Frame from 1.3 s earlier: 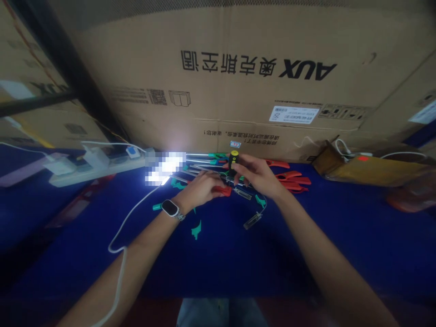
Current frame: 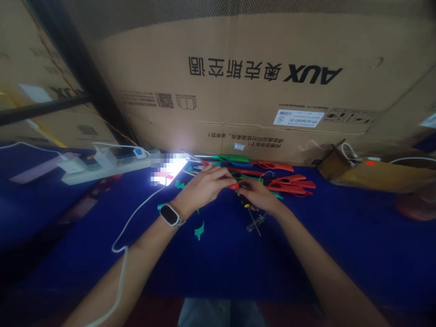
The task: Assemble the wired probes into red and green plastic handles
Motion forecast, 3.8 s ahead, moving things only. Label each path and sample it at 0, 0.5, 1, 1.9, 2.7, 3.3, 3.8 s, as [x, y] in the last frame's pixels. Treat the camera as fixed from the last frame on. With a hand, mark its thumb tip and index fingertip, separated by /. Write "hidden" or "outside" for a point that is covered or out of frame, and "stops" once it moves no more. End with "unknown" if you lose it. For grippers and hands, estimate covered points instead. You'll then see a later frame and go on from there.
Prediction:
black and yellow screwdriver: [246, 205] [224, 208] [224, 208] [224, 208] [215, 212] [214, 222] [214, 216]
red plastic handle with metal probe: [223, 180] [225, 175] [237, 171] [238, 156] [236, 165] stops
green plastic trigger piece: [199, 232] [199, 232] [199, 232] [199, 232] [199, 232] [200, 217] [203, 213]
left hand: [227, 184]/[238, 185] [228, 187]/[246, 187] [232, 189]/[249, 182] [217, 153]/[221, 156] [194, 234]/[181, 209] [194, 209]/[194, 192] [197, 217]/[196, 204]
right hand: [231, 189]/[235, 187] [231, 185]/[229, 183] [243, 174]/[242, 181] [245, 161]/[246, 152] [214, 206]/[221, 206] [210, 210]/[205, 208] [200, 199]/[200, 202]

